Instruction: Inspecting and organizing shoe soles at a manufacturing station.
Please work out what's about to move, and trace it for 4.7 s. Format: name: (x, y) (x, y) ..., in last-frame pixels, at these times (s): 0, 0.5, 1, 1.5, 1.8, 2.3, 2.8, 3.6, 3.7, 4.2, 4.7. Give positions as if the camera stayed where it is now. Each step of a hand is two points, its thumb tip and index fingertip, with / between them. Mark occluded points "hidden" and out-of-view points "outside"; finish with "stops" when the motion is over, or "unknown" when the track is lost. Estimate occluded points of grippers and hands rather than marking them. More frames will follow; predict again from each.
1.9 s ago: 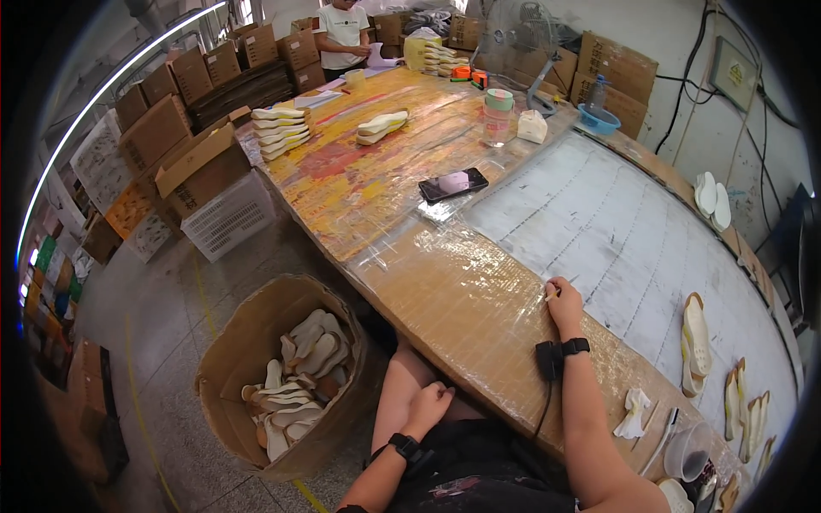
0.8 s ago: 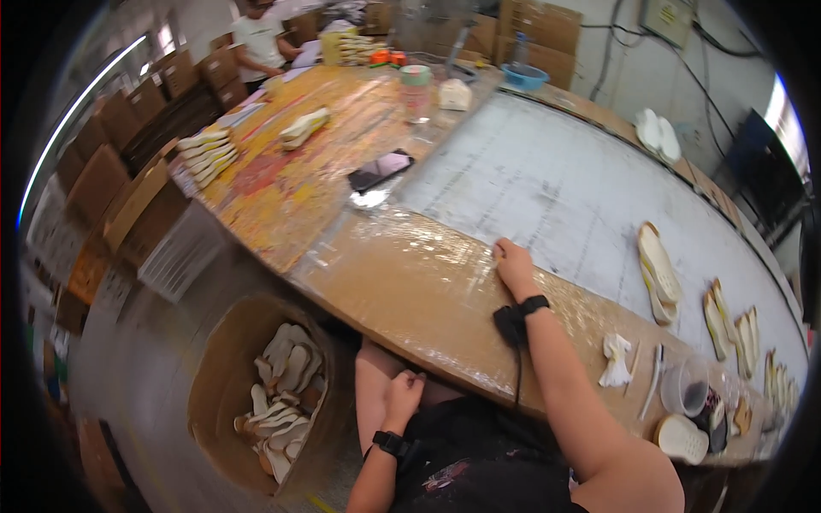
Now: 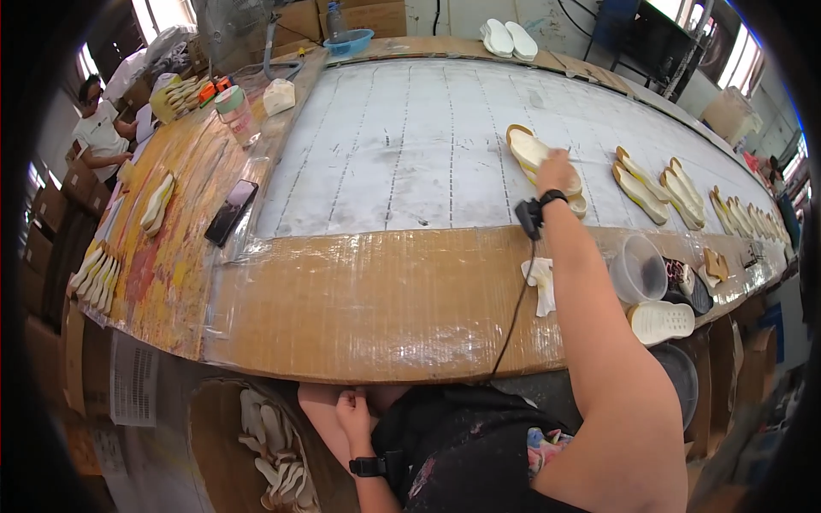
pair of white and tan shoe soles: (540, 167) (552, 170) (533, 173) (341, 335) (345, 358) (342, 372) (324, 353) (266, 421) (255, 443) hidden hidden
thin pen-like tool with yellow band: hidden hidden hidden hidden (465, 343) (468, 356) (406, 387) (425, 401) (424, 392) (406, 224) (455, 179)
left hand: (363, 386)/(365, 395) (364, 387)/(367, 392) (378, 390)/(380, 395) (332, 348)/(301, 317) (349, 384)/(313, 359) (352, 408)/(317, 388) (313, 386)/(309, 360) (268, 456)/(266, 437) (254, 471)/(251, 451) (326, 408)/(321, 402) (334, 408)/(327, 404)
right hand: (555, 154)/(559, 154) (583, 182)/(586, 179) (528, 179)/(527, 181) (438, 318)/(407, 310) (437, 358)/(412, 331) (438, 372)/(413, 341) (385, 428)/(363, 334) (395, 412)/(375, 393) (394, 394)/(377, 381) (402, 216)/(397, 219) (449, 174)/(449, 177)

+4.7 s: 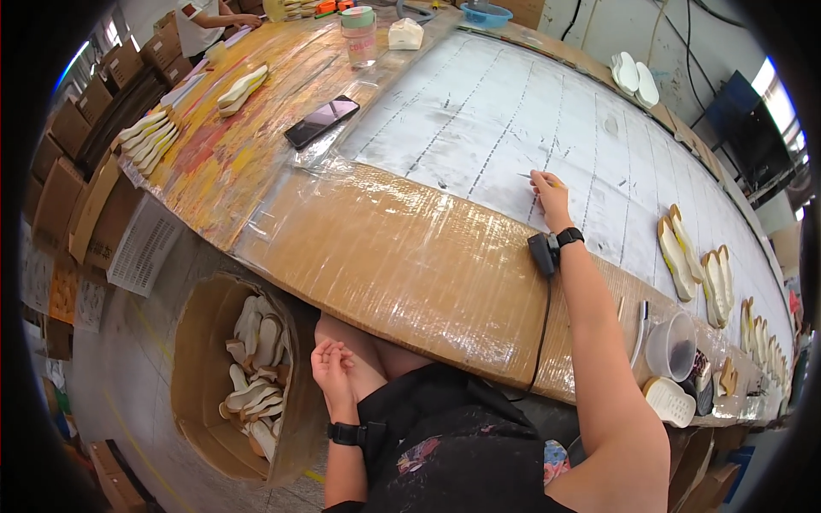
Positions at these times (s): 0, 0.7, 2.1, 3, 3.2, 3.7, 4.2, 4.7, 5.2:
thin pen-like tool with yellow band: (536, 178) (530, 183) (547, 190) (567, 193) (568, 195) (571, 197) (582, 199) (585, 202) (589, 205)
left hand: (335, 348)/(330, 341) (337, 350)/(333, 343) (358, 356)/(355, 350) (369, 359)/(365, 354) (371, 360)/(368, 354) (377, 362)/(374, 356) (384, 363)/(381, 358) stops
right hand: (533, 172)/(531, 174) (524, 184)/(523, 181) (539, 191)/(535, 186) (558, 188)/(557, 199) (559, 189)/(558, 202) (562, 191)/(561, 204) (573, 191)/(570, 196) (580, 193)/(578, 196) (584, 199)/(582, 202)

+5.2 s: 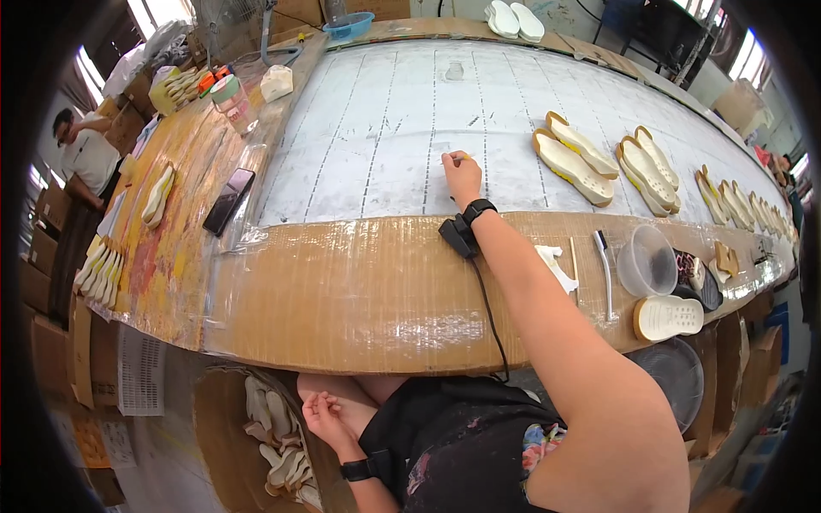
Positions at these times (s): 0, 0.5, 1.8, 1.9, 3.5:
thin pen-like tool with yellow band: (455, 159) (464, 159) (458, 177) (460, 177) (474, 184)
left hand: (318, 397)/(314, 393) (324, 400)/(320, 396) (343, 403)/(340, 400) (344, 403)/(341, 399) unknown
right hand: (445, 156)/(448, 160) (452, 154)/(455, 159) (442, 179)/(442, 185) (443, 178)/(443, 185) (462, 189)/(464, 192)

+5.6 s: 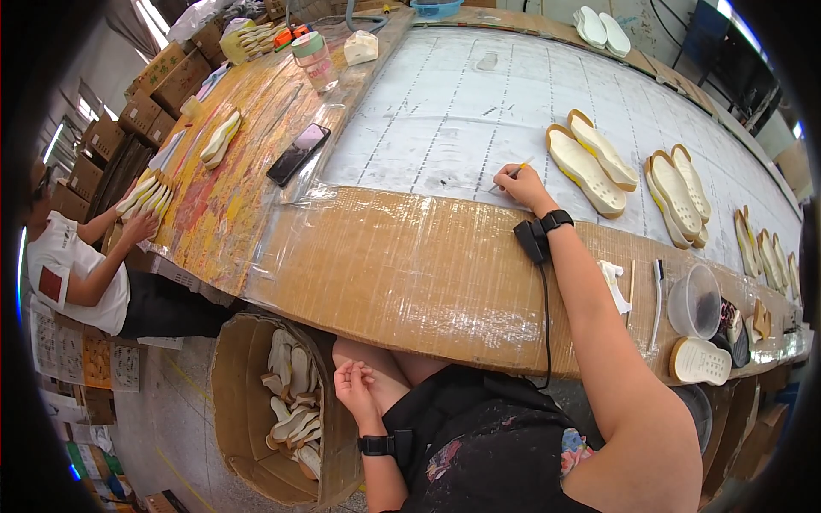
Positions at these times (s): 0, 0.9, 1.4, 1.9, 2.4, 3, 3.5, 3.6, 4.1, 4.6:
thin pen-like tool with yellow band: (512, 176) (521, 178) (528, 180) (534, 180) (539, 182) (542, 183) (544, 186) (546, 186) hidden hidden
right hand: (498, 178)/(500, 183) (507, 181)/(508, 185) (515, 182)/(515, 186) (521, 183)/(521, 187) (526, 184)/(527, 189) (531, 185)/(533, 192) (537, 186)/(538, 193) (539, 187)/(541, 193) (596, 154)/(590, 152) (610, 176)/(607, 171)

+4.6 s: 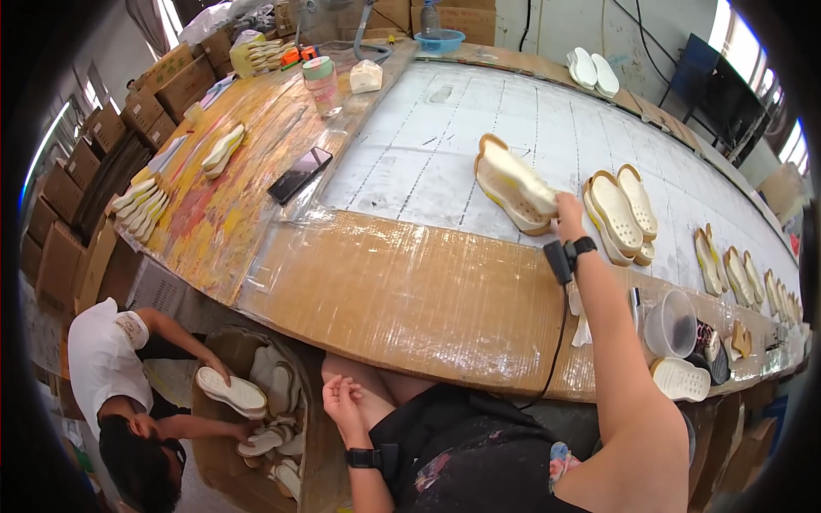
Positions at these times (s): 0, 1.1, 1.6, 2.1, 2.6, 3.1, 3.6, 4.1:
pair of white and tan shoe soles: (517, 185) (368, 345) (338, 396) (363, 419) (391, 414) (396, 425) (428, 433) (424, 426)
thin pen-like tool with yellow band: hidden (504, 357) (476, 423) (519, 430) (535, 396) (542, 398) (557, 399) (552, 412)
left hand: (343, 383)/(340, 379) (434, 405)/(352, 340) (332, 395)/(357, 352) (340, 406)/(360, 362) (344, 415)/(369, 376) (353, 440)/(371, 393) unknown
right hand: (552, 199)/(551, 195) (464, 360)/(437, 339) (436, 455)/(449, 374) (478, 417)/(462, 402) (493, 406)/(465, 381) (504, 416)/(470, 391) (520, 414)/(488, 393) (517, 412)/(499, 391)

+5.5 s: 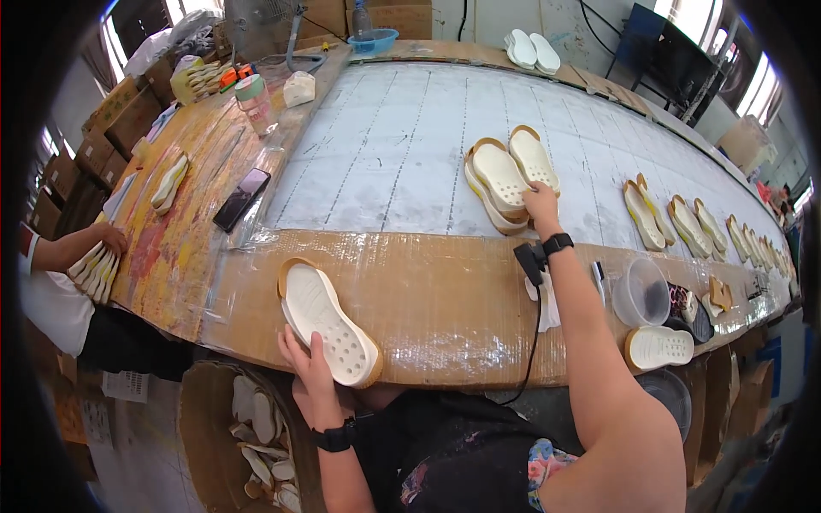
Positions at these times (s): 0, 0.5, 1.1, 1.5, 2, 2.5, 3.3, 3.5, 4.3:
pair of white and tan shoe soles: (328, 322) (329, 322) (264, 361) (264, 361) (264, 361) (310, 346) (357, 329) (362, 332) (349, 332)
pair of white and tan shoe soles: (496, 183) (479, 178) (328, 306) (339, 316) (337, 342) (284, 360) (309, 310) (320, 310) (314, 315)
pair of white and tan shoe soles: (535, 163) (535, 163) (535, 163) (535, 163) (535, 163) (535, 163) (535, 163) (497, 170) (435, 182)
thin pen-like tool with yellow band: hidden hidden (447, 348) (451, 353) (462, 354) (422, 427) hidden hidden hidden
left hand: (312, 335)/(283, 325) (317, 336)/(291, 324) (386, 384)/(330, 333) (398, 403)/(345, 354) (287, 389)/(266, 361) (305, 388)/(279, 364) (303, 330)/(292, 306) (309, 323)/(305, 301) (294, 323)/(278, 305)
right hand: (524, 189)/(528, 186) (480, 190)/(496, 179) (416, 349)/(398, 301) (422, 346)/(401, 315) (428, 353)/(407, 329) (391, 448)/(377, 345) (499, 180)/(499, 173) (519, 169)/(529, 169) (468, 201)/(456, 192)

